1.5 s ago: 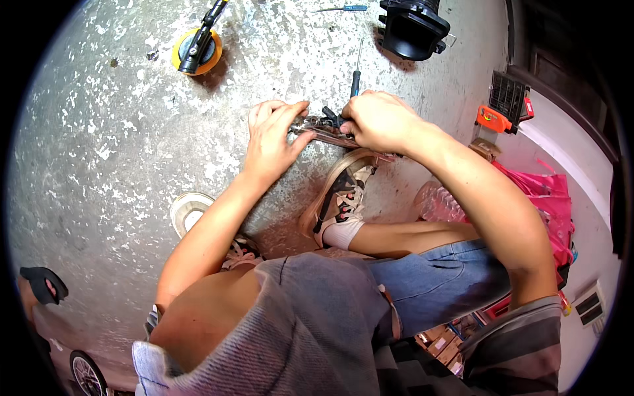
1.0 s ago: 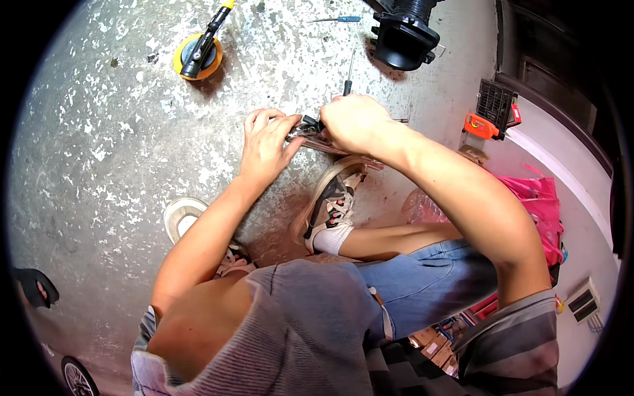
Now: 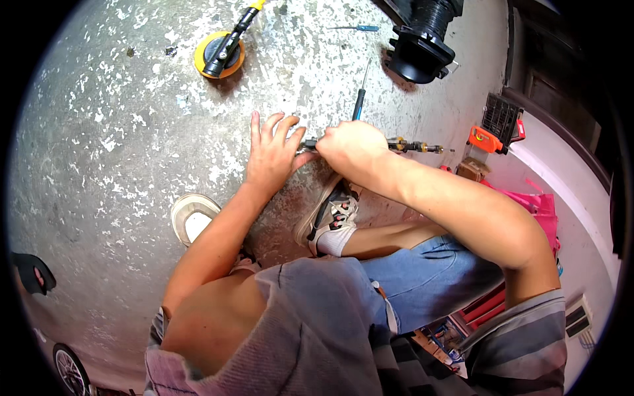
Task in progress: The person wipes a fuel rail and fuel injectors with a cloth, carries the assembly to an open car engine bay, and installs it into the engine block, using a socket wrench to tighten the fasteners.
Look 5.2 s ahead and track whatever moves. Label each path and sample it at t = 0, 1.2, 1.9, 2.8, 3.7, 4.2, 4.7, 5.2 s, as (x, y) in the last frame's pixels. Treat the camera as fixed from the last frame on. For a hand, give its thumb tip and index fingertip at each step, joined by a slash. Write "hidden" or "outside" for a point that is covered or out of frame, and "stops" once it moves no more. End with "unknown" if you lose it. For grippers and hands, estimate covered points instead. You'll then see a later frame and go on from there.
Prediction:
metal fuel rail with four injectors: (371, 148) (377, 150) (374, 149) (378, 133) (357, 128) (374, 143) (499, 237) (535, 329)
left hand: (309, 157)/(304, 127) (301, 155)/(302, 133) (297, 154)/(299, 133) (307, 155)/(313, 117) (310, 154)/(306, 109) (322, 165)/(346, 145) (486, 249)/(525, 217) (507, 358)/(540, 339)
right hand: (334, 152)/(335, 153) (320, 160)/(320, 158) (310, 156)/(310, 150) (324, 126)/(315, 103) (324, 149)/(322, 140) (361, 179)/(359, 165) (479, 251)/(497, 231) (516, 362)/(540, 303)

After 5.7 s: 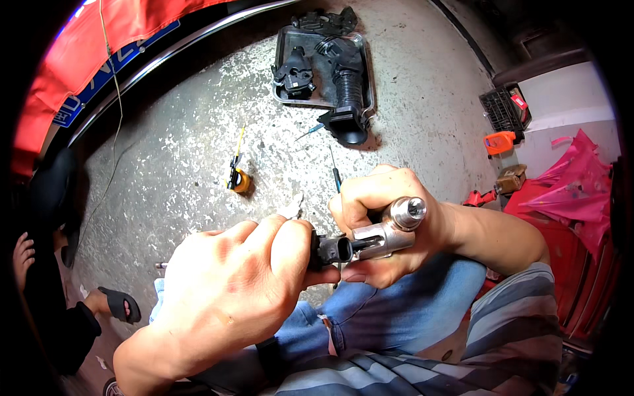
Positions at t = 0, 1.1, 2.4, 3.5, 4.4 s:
metal fuel rail with four injectors: (362, 243) (319, 241) (319, 120) (200, 243) (226, 240)
crumpled white wiping cloth: (290, 208) (290, 208) hidden (266, 186) (229, 191)
left hand: (300, 276)/(282, 239) (290, 270)/(271, 255) (340, 179)/(302, 161) (174, 247)/(193, 268) (206, 227)/(226, 244)
right hand: (348, 283)/(373, 232) (327, 289)/(353, 244) (327, 6)/(325, 45) (273, 178)/(263, 178) (243, 189)/(229, 190)

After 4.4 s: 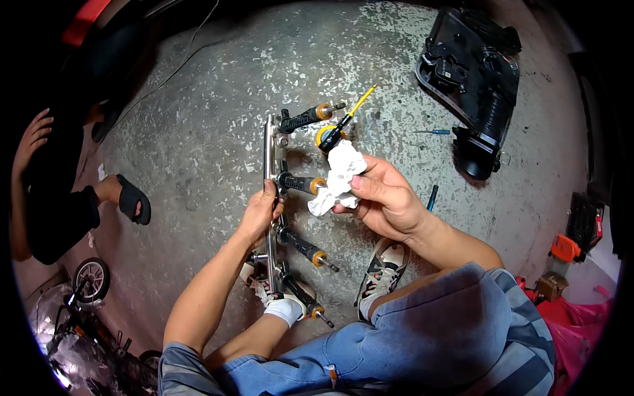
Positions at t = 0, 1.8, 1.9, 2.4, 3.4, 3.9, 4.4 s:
metal fuel rail with four injectors: (287, 206) (480, 91) (480, 90) (486, 93) (493, 87) (493, 87) hidden
crumpled white wiping cloth: (340, 176) (482, 138) (482, 137) (474, 133) hidden hidden hidden
left hand: (269, 177)/(281, 203) (474, 72)/(445, 61) (473, 73)/(444, 60) (459, 82)/(454, 78) unknown
right hand: (356, 178)/(333, 166) (495, 133)/(490, 120) (494, 132)/(489, 120) (484, 129)/(483, 121) unknown

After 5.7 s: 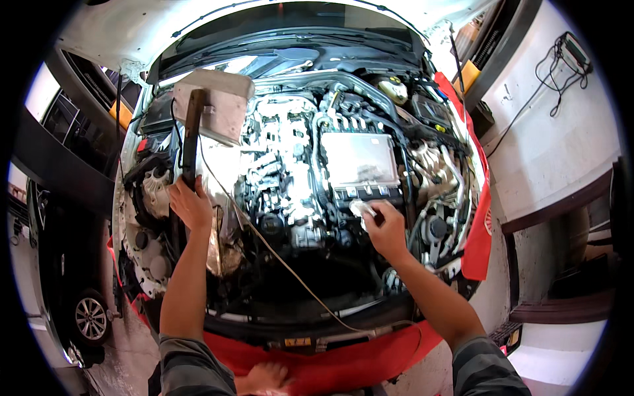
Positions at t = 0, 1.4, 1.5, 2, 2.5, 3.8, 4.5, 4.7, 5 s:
work lamp with metal shade and long handle: (208, 111) (254, 115) (251, 116) (245, 116) (243, 114) (261, 120) (255, 122) stops
left hand: (198, 177)/(180, 177) (215, 167)/(203, 162) (214, 168)/(202, 163) (212, 168)/(203, 164) (212, 168)/(202, 164) (220, 169)/(210, 164) stops
right hand: (367, 213)/(369, 207) (278, 120)/(273, 111) (277, 121)/(269, 112) (293, 124)/(293, 117) (274, 128)/(268, 121) (318, 138)/(304, 141) (316, 142)/(304, 141) (309, 117)/(303, 118) (309, 132)/(299, 126)

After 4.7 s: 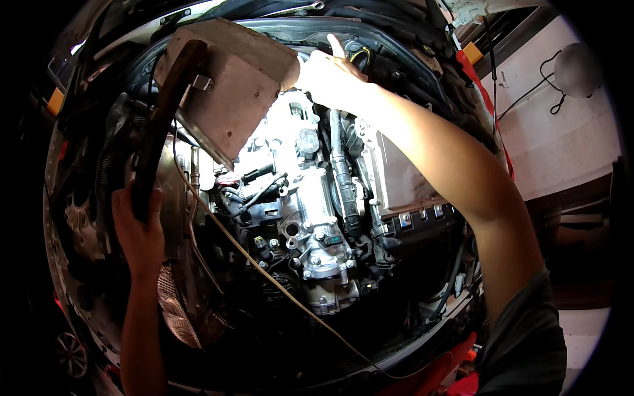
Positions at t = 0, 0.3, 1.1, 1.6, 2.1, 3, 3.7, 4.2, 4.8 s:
work lamp with metal shade and long handle: (215, 93) (218, 94) (216, 88) (215, 83) (211, 85) (214, 86) (212, 96) (215, 111) (217, 112)
left hand: (155, 190)/(139, 181) (158, 191)/(141, 183) (153, 189)/(139, 183) (144, 194)/(132, 188) (143, 196)/(131, 188) stops
right hand: (313, 84)/(300, 86) (307, 109)/(289, 99) (285, 98)/(294, 101) (212, 41)/(214, 49) (214, 47)/(214, 58) (280, 160)/(279, 154) (307, 217)/(306, 217) (322, 267)/(319, 262) (319, 257)/(314, 249)

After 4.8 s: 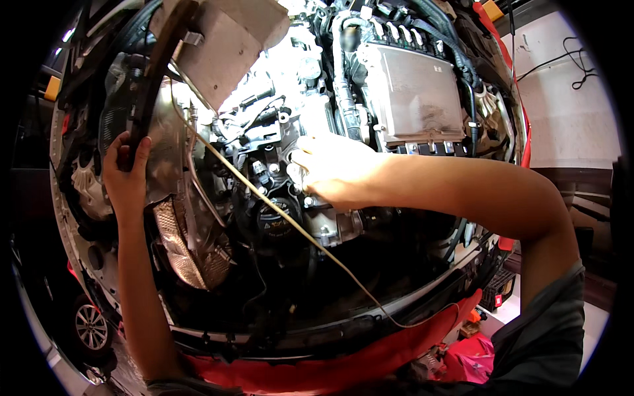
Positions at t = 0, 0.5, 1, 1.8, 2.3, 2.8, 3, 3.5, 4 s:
crumpled white wiping cloth: (296, 172) (414, 302) outside (373, 239) (355, 141) hidden hidden hidden hidden
left hand: (144, 140)/(129, 136) (330, 349)/(315, 314) outside (296, 336)/(291, 327) (298, 327)/(295, 319) (285, 314)/(280, 303) (276, 311)/(268, 299) (407, 390)/(407, 382) (397, 366)/(397, 365)
right hand: (322, 188)/(317, 179) (438, 313)/(412, 284) outside (372, 248)/(378, 233) (340, 161)/(347, 161) outside/(470, 395) outside outside (405, 362)/(401, 360)

